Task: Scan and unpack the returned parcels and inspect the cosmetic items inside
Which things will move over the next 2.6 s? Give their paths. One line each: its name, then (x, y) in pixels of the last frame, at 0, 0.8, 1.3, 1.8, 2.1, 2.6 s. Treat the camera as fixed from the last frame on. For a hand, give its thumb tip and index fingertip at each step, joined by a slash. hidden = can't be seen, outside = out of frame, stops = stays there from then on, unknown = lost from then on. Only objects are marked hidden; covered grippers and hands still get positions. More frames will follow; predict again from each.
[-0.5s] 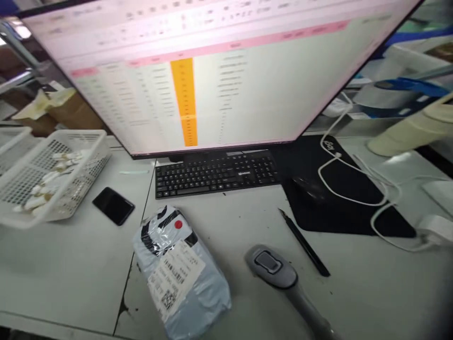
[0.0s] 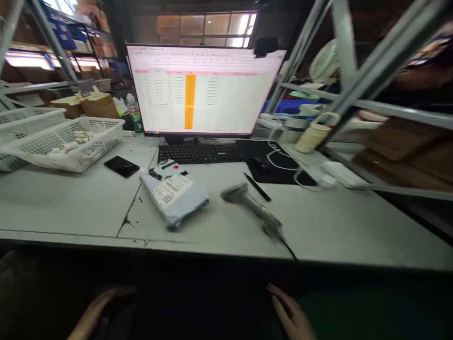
left hand: (111, 292)/(117, 292) (154, 162)/(154, 164) (162, 171)/(164, 169) stops
right hand: (276, 306)/(268, 298) (262, 162)/(264, 157) (257, 163)/(259, 158) stops

